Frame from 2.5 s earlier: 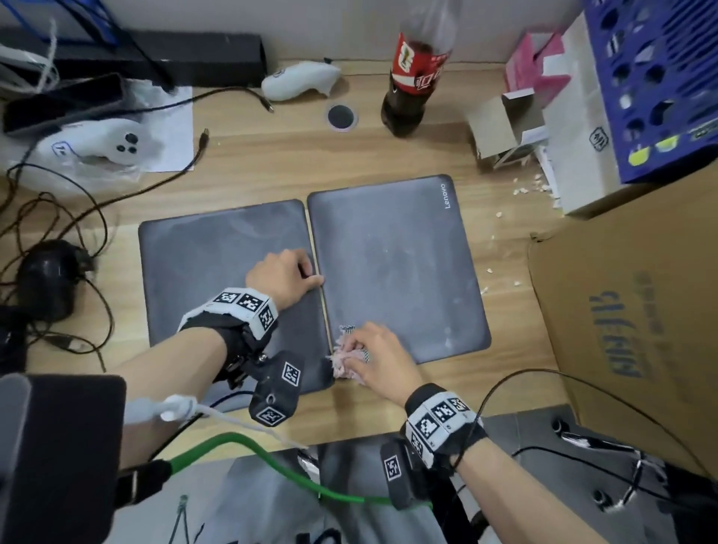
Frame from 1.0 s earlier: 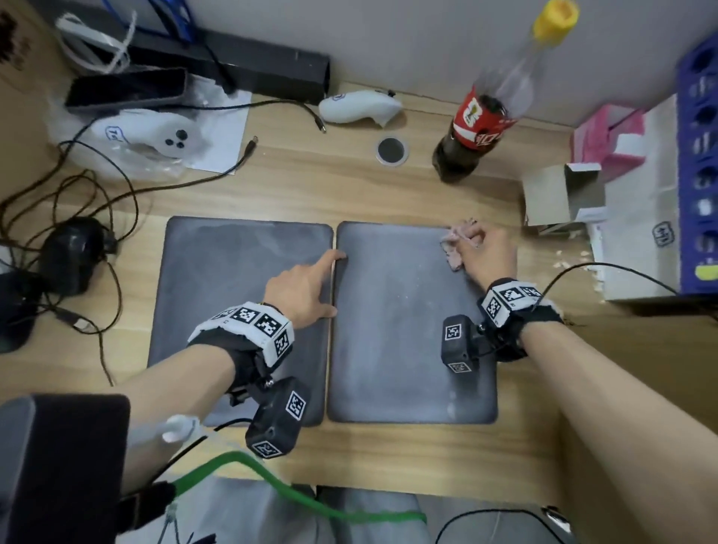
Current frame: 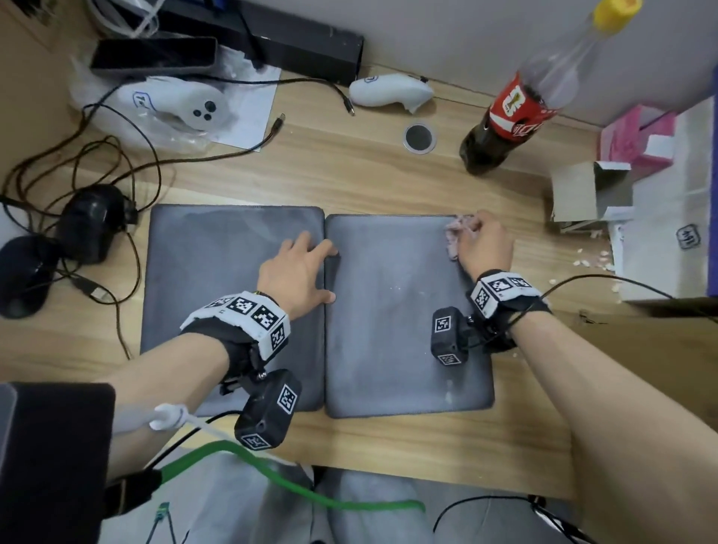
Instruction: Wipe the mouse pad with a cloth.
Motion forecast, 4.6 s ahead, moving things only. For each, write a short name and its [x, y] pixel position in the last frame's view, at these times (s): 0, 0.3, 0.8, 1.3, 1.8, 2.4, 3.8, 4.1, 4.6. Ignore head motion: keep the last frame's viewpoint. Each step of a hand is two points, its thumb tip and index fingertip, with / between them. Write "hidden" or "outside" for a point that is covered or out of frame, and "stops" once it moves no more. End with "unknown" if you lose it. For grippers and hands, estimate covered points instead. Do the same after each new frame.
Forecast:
small pink cloth: [458, 234] [375, 266] [359, 285] [461, 252] [471, 352] [319, 372] [340, 352] [467, 355] [384, 372]
left hand: [334, 295]/[330, 252] [329, 297]/[328, 254] [328, 297]/[341, 239] [327, 293]/[343, 234] [332, 303]/[355, 242] [331, 306]/[352, 243] [330, 307]/[349, 247] [328, 308]/[344, 252] [329, 306]/[348, 235]
right hand: [465, 229]/[462, 231] [380, 258]/[381, 265] [358, 287]/[360, 287] [460, 244]/[463, 244] [475, 350]/[476, 350] [320, 378]/[321, 378] [351, 361]/[349, 359] [472, 352]/[472, 354] [383, 379]/[387, 377]

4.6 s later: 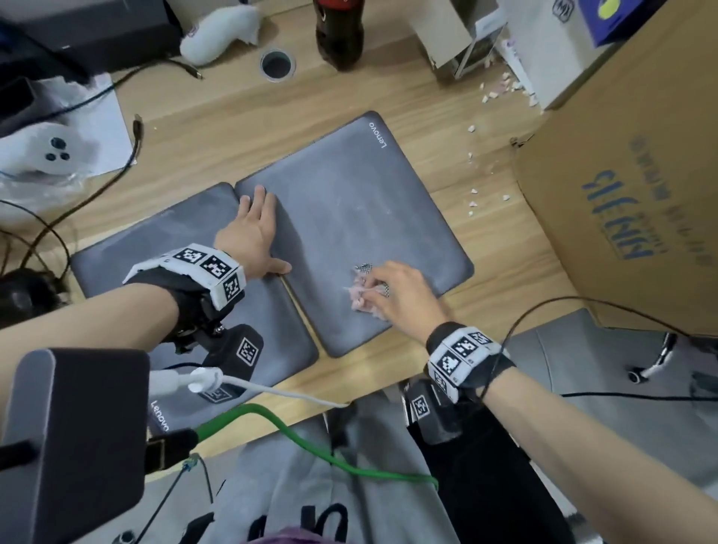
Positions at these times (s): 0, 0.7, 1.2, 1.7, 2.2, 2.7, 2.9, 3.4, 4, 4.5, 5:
small pink cloth: [363, 293] [326, 255] [309, 214] [349, 170] [357, 283] [329, 214] [346, 238] [349, 285] [383, 262] [436, 267] [396, 296]
left hand: [286, 265]/[265, 192] [288, 268]/[266, 192] [289, 268]/[265, 191] [289, 266]/[264, 188] [288, 269]/[264, 194] [312, 261]/[266, 188] [311, 252]/[268, 191] [305, 210]/[291, 177] [321, 203]/[283, 181] [314, 205]/[288, 173] [317, 220]/[289, 171]
right hand: [366, 299]/[368, 295] [328, 254]/[330, 253] [315, 213]/[316, 215] [345, 167]/[348, 167] [355, 283]/[359, 278] [331, 215]/[333, 215] [345, 238]/[348, 236] [346, 287]/[353, 288] [391, 263]/[393, 261] [433, 269]/[437, 265] [393, 308]/[392, 299]

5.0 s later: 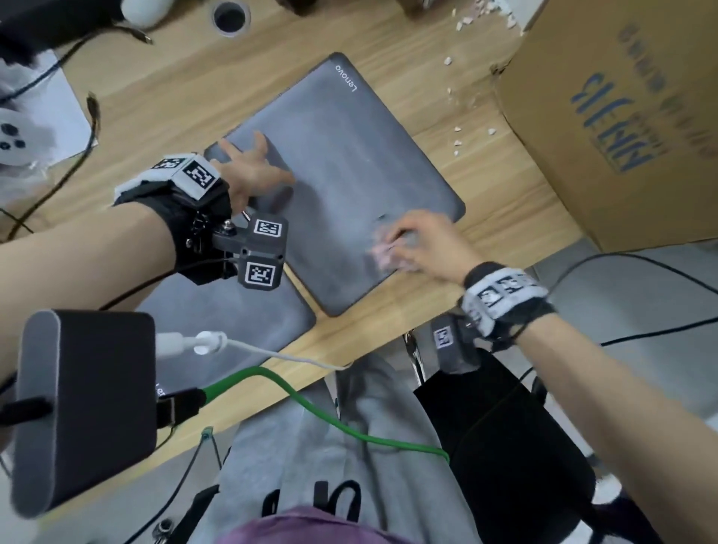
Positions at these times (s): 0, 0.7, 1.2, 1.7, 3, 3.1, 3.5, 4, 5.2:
small pink cloth: [387, 249] [309, 201] [405, 189] [303, 217] [388, 227] [378, 203] [315, 77] [400, 189] [366, 257]
left hand: [295, 181]/[259, 133] [256, 169]/[264, 147] [278, 143]/[273, 158] [278, 138]/[278, 150] [280, 156]/[274, 154] [280, 160]/[274, 156] [278, 166]/[273, 155] [271, 179]/[269, 152] [280, 214]/[267, 160]
right hand: [386, 263]/[383, 253] [317, 204]/[314, 198] [403, 193]/[404, 186] [310, 220]/[306, 216] [388, 232]/[387, 225] [378, 207]/[379, 202] [316, 65]/[314, 62] [398, 185]/[396, 179] [361, 269]/[361, 261]

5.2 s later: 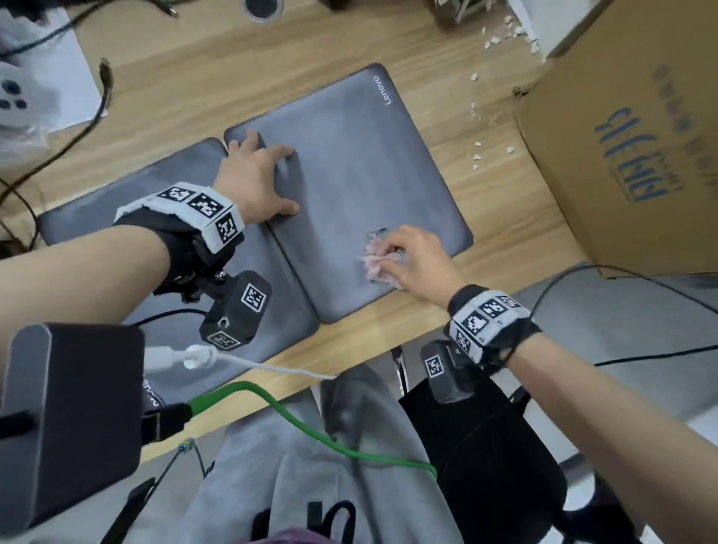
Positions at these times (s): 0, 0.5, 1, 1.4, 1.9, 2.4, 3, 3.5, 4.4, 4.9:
small pink cloth: [380, 260] [317, 155] [332, 228] [271, 149] [286, 179] [303, 257] [306, 163] [369, 90] [304, 255] [263, 144]
left hand: [297, 209]/[287, 152] [268, 192]/[265, 161] [260, 191]/[233, 136] [261, 193]/[229, 140] [261, 192]/[230, 141] [255, 189]/[274, 137] [257, 187]/[260, 128] [277, 186]/[256, 113] [275, 217]/[249, 146] [278, 216]/[246, 161]
right hand: [375, 272]/[375, 264] [312, 147]/[312, 149] [326, 228]/[329, 223] [259, 134]/[261, 136] [287, 174]/[286, 173] [309, 259]/[309, 259] [298, 157]/[303, 159] [363, 79]/[362, 76] [301, 256]/[305, 256] [263, 125]/[268, 132]

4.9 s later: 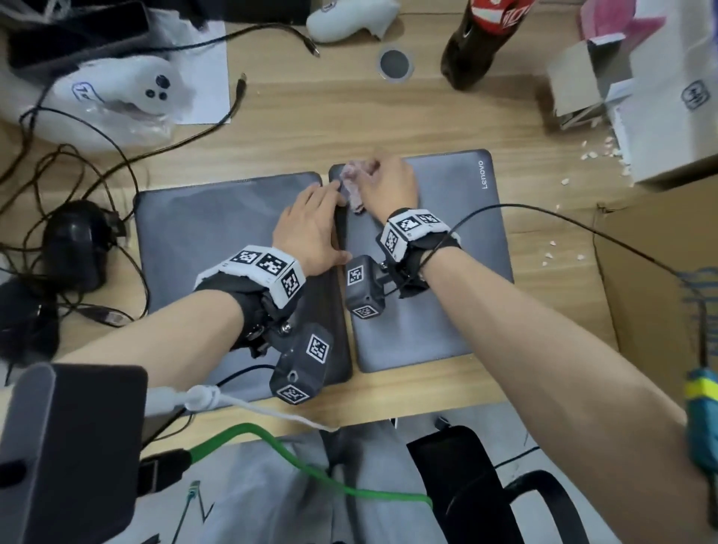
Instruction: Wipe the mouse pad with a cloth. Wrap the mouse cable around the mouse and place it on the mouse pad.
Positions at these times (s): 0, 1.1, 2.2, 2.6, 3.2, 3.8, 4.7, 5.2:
small pink cloth: [353, 183] [298, 198] [281, 104] stops
gray Lenovo mouse pad: [241, 287] [241, 287] [251, 297] [242, 244] [417, 266] [409, 274] [364, 275] [364, 275]
left hand: [351, 256]/[338, 198] [156, 243]/[167, 231] [137, 272]/[156, 257] [152, 203]/[193, 186] [326, 216]/[343, 204] [327, 276]/[344, 275] [271, 282]/[284, 267] [76, 331]/[84, 317]
right hand: [365, 171]/[367, 179] [293, 181]/[299, 190] [335, 265]/[335, 268] [313, 229]/[318, 248] [495, 231]/[489, 219] [471, 243]/[483, 245] [421, 252]/[429, 247] [226, 270]/[224, 290]

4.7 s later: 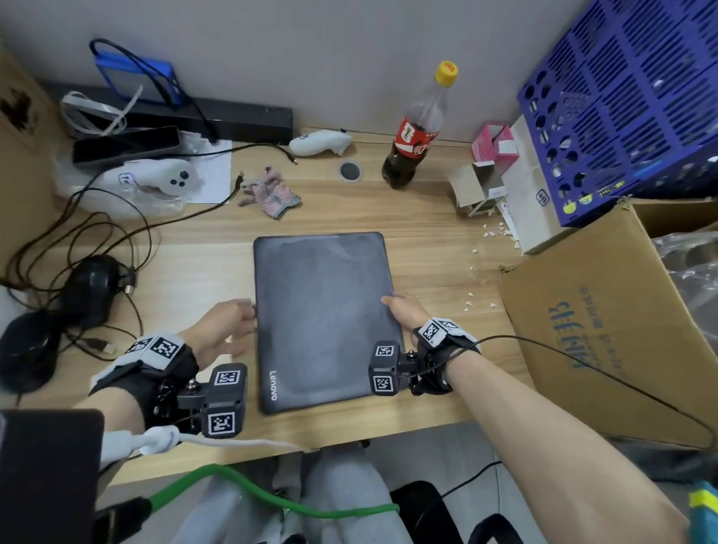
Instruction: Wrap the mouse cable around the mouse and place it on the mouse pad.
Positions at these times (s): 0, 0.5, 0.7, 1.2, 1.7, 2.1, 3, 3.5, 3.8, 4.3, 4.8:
glossy black wired mouse: [28, 351] [28, 351] [42, 338] [92, 336] [87, 337] [90, 306] outside [97, 262] [67, 283] [156, 256] [241, 197]
black wired mouse: [90, 290] [90, 290] [90, 290] [90, 290] [90, 290] [90, 290] [90, 290] [90, 290] [180, 296] [120, 304] hidden
left hand: [252, 317]/[263, 305] [81, 354]/[91, 342] [8, 366]/[22, 347] [80, 345]/[42, 349] [96, 322]/[88, 340] [100, 318]/[88, 301] outside [113, 286]/[68, 235] [78, 291]/[50, 265] [132, 278]/[151, 246] [227, 214]/[238, 193]
right hand: [374, 301]/[382, 302] [216, 306]/[214, 319] [151, 339]/[149, 334] [172, 341]/[177, 336] [181, 332]/[189, 330] [143, 328]/[117, 301] [252, 224]/[252, 235] [279, 293]/[273, 281] [225, 294]/[224, 284] [193, 216]/[171, 231] [249, 243]/[240, 280]

